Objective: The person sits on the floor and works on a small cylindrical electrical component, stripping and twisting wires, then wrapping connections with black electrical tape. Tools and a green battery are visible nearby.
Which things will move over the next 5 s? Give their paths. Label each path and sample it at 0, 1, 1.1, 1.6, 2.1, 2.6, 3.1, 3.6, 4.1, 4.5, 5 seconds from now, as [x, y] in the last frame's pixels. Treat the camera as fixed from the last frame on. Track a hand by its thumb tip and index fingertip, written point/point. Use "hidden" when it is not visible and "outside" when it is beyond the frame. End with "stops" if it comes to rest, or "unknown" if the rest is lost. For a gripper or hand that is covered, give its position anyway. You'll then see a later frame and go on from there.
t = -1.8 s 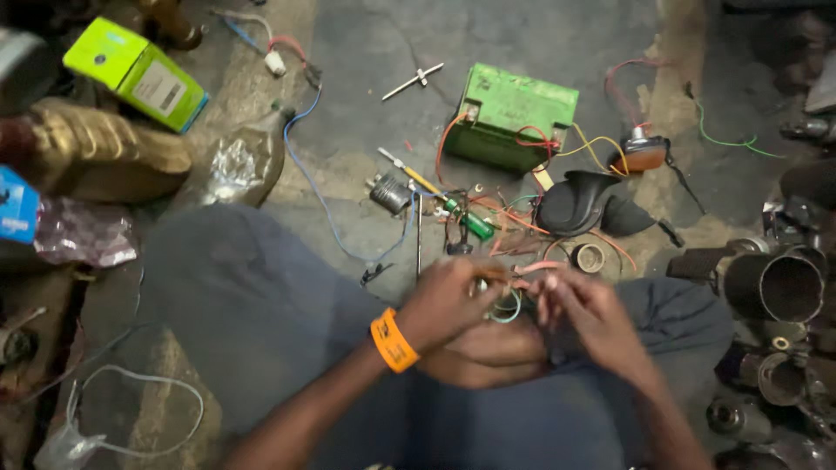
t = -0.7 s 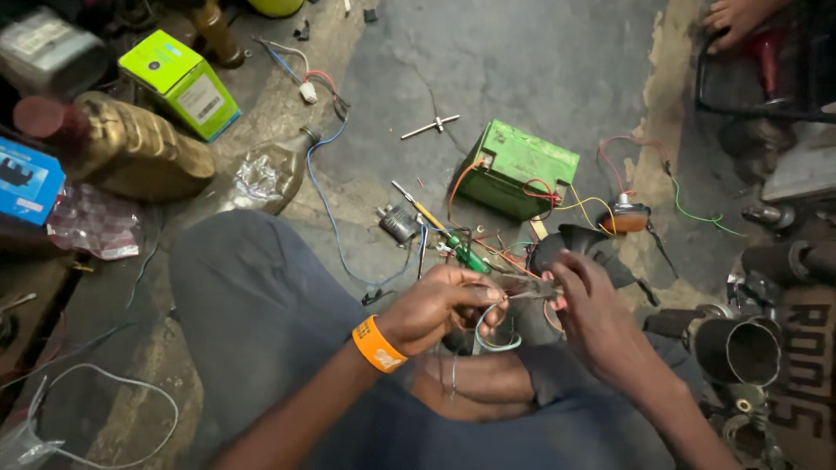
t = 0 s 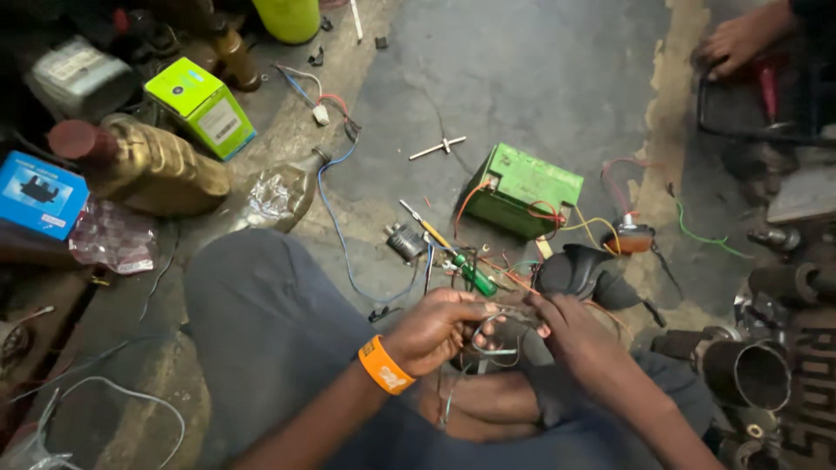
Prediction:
pink-handled pliers: [525, 315] [522, 340] [542, 321] [533, 300] [513, 305] [546, 283] stops
black electrical tape roll: [583, 317] [583, 317] [583, 317] [583, 317] [583, 317] [583, 317] [583, 317] [583, 317] [583, 317] [581, 309] [544, 298]
orange wire: [481, 313] [460, 276] [458, 273] [472, 324] [473, 308] [474, 293] [480, 296] [456, 264] [426, 248] [461, 276] [446, 287]
grey-blue wire: [490, 351] [479, 305] [476, 319] [478, 320] [490, 326] [503, 332] [514, 307] [506, 311] [490, 278] hidden hidden
left hand: [489, 306]/[499, 316] [479, 282]/[481, 277] [482, 282]/[484, 282] [483, 285]/[488, 297] [485, 279]/[485, 269] [492, 298]/[493, 295] [499, 298]/[506, 286] [486, 319]/[494, 307] [467, 280]/[468, 276] [462, 274]/[465, 227] [344, 317]/[255, 281]
right hand: [545, 332]/[531, 294] [501, 343]/[489, 350] [505, 327]/[496, 323] [515, 317]/[510, 283] [498, 327]/[496, 309] [520, 311]/[513, 297] [511, 323]/[509, 300] [517, 328]/[510, 314] [617, 296]/[612, 294] [578, 310]/[589, 306] [543, 317]/[538, 309]

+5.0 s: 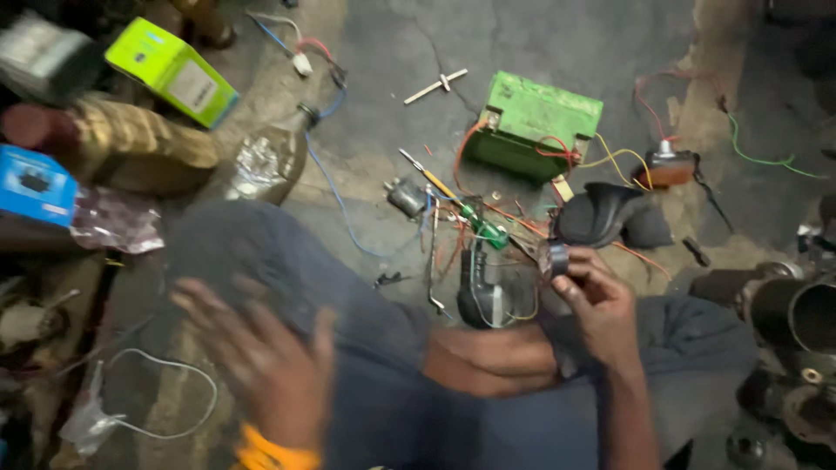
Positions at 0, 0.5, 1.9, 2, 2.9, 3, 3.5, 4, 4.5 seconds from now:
black electrical tape roll: [556, 258] [512, 293] [466, 259] [464, 257] [462, 260] [460, 261] [488, 254] [479, 236] [481, 255]
orange wire: [451, 255] hidden hidden hidden hidden hidden [460, 239] [473, 250] hidden
grey-blue wire: hidden hidden hidden hidden [491, 239] [490, 240] [493, 273] [496, 307] [493, 294]
left hand: [335, 300]/[235, 275] [497, 272]/[502, 256] [461, 242]/[453, 214] [460, 243]/[454, 215] [459, 239]/[459, 242] [458, 235]/[456, 238] [464, 245]/[469, 244] [468, 250]/[461, 242] [475, 241]/[479, 231]
right hand: [557, 279]/[551, 271] [508, 306]/[513, 290] [468, 265]/[457, 264] [468, 266]/[456, 262] [474, 272]/[465, 255] [475, 274]/[467, 258] [507, 278]/[491, 246] [487, 259]/[493, 239] [499, 258]/[505, 245]

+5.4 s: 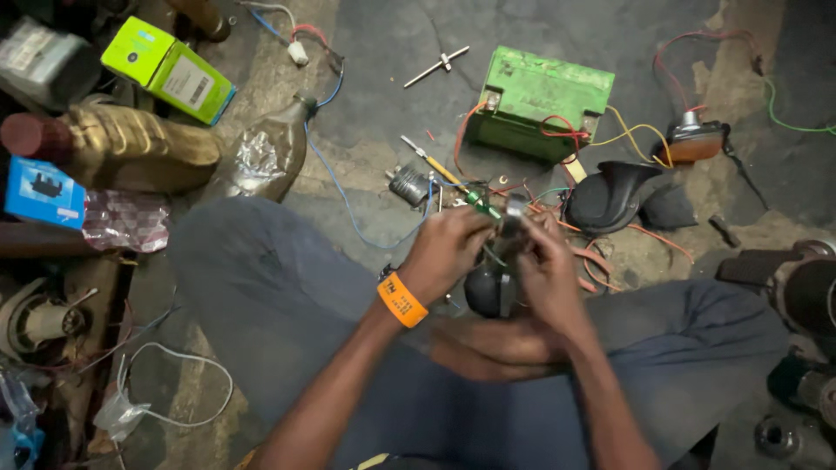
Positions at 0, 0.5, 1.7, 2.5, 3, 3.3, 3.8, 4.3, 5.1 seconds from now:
black electrical tape roll: [513, 217] [514, 213] [496, 242] [500, 213] [490, 235] [494, 228] [508, 241] [502, 200] [500, 235]
grey-blue wire: [495, 257] [510, 276] hidden [505, 264] hidden hidden hidden hidden [518, 274]
left hand: [488, 235]/[492, 224] [502, 245]/[526, 211] [485, 223]/[486, 219] [499, 237]/[490, 223] [484, 220]/[485, 209] [488, 220]/[494, 210] [493, 220]/[503, 207] [493, 222]/[494, 212] [485, 217]/[488, 209]
right hand: [515, 254]/[513, 216] [509, 246]/[505, 231] [503, 252]/[493, 248] [509, 241]/[511, 221] [492, 247]/[500, 226] [487, 240]/[488, 230] [514, 254]/[506, 236] [497, 229]/[502, 207] [507, 250]/[514, 219]

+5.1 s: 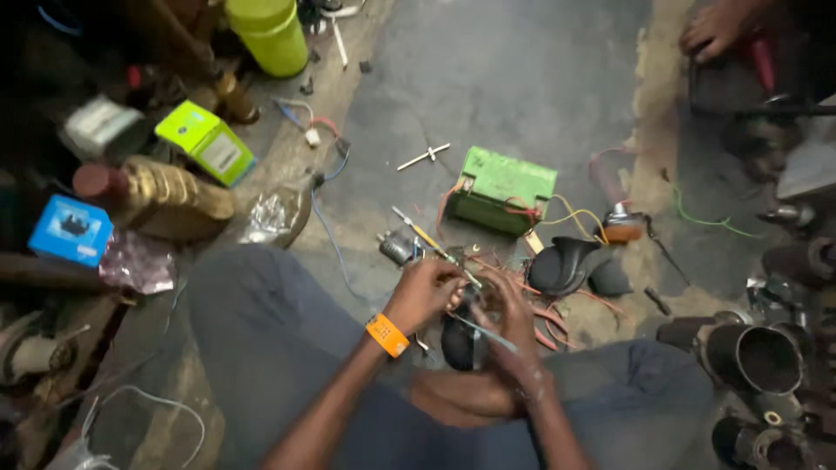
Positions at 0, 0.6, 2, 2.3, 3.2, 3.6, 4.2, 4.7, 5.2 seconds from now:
black electrical tape roll: [470, 298] [470, 310] [476, 288] [482, 307] [481, 307] [466, 317] [516, 314] [559, 312] [558, 313]
grey-blue wire: [486, 332] [478, 363] [510, 238] [472, 248] [463, 232] [458, 234] [451, 236] stops
left hand: [457, 278]/[460, 273] [459, 287]/[466, 267] [460, 275]/[463, 269] [458, 287]/[462, 282] [458, 307]/[469, 290] [476, 301]/[463, 294] [461, 250]/[443, 256] [456, 268]/[465, 270] [460, 270]/[464, 267]
right hand: [477, 312]/[483, 283] [494, 307]/[486, 288] [477, 307]/[473, 296] [482, 320]/[473, 309] [467, 333]/[469, 302] [455, 320]/[453, 310] [442, 390]/[438, 364] [548, 321]/[562, 301] [476, 270]/[466, 276]

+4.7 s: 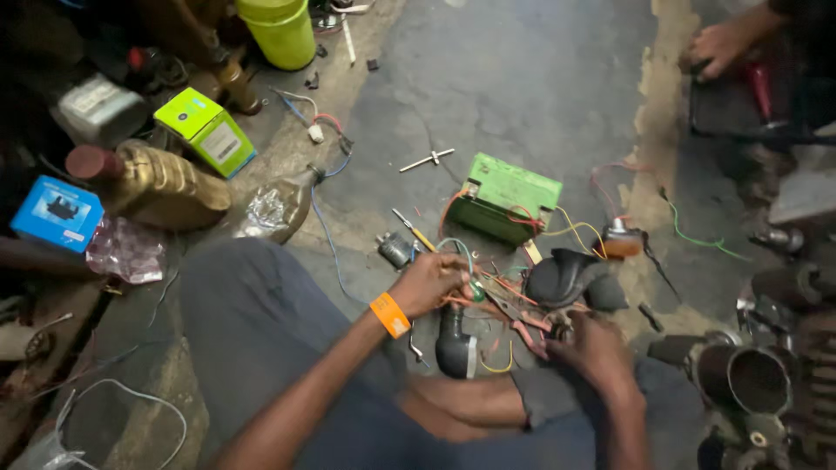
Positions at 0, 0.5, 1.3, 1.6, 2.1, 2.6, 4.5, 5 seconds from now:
orange wire: [460, 302] [478, 307] [479, 315] [475, 315] [476, 320] [516, 339] [458, 378] [481, 382]
grey-blue wire: [455, 245] [466, 254] [484, 262] [478, 261] [488, 273] [479, 263] [374, 262] [405, 299]
left hand: [463, 277]/[471, 280] [467, 279]/[471, 277] [469, 281]/[467, 258] [466, 282]/[463, 258] [470, 283]/[467, 266] [477, 283]/[468, 273] [326, 253]/[347, 263] [449, 341]/[435, 294]
right hand: [551, 337]/[565, 318] [484, 281]/[473, 286] [492, 285]/[484, 288] [486, 289]/[484, 283] [479, 276]/[482, 270] [487, 286]/[479, 285] [621, 421]/[612, 418] [571, 418]/[546, 405]

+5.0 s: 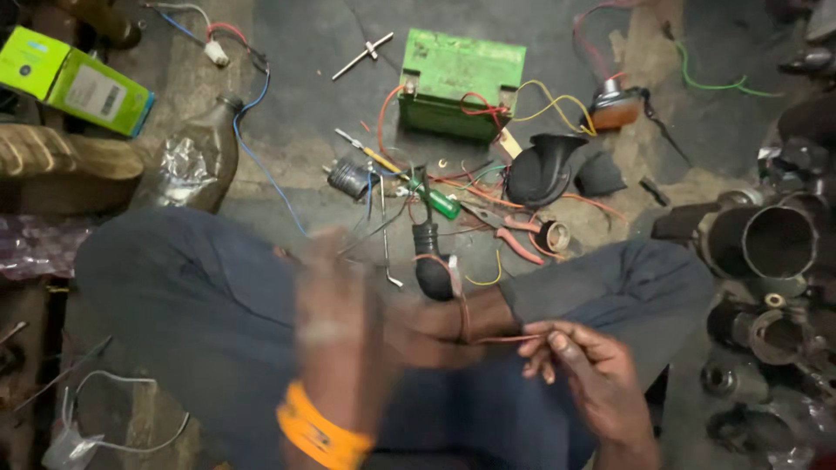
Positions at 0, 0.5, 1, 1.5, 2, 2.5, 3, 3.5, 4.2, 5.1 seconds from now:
orange wire: [464, 313] [409, 293] [403, 295] [371, 279] [199, 296] [229, 271] [94, 219] [155, 247] stops
grey-blue wire: [379, 228] [379, 228] [379, 228] [379, 228] [441, 192] [360, 242] [454, 189] [456, 269] [482, 281] [498, 307]
left hand: [405, 305]/[375, 257] [474, 361]/[478, 345] [432, 409]/[426, 395] [380, 375]/[373, 364] [202, 234]/[205, 221] [211, 211]/[208, 203] [15, 169]/[17, 173] [123, 308]/[105, 292] [450, 191]/[451, 189] [475, 223]/[469, 211]
right hand: [560, 341]/[532, 331] [515, 300]/[494, 292] [403, 179]/[405, 162] [413, 158]/[411, 145] [421, 159]/[411, 159] [401, 177]/[406, 159] [455, 188]/[466, 151] [487, 249]/[478, 247] [494, 249]/[491, 247] [508, 257]/[492, 249]

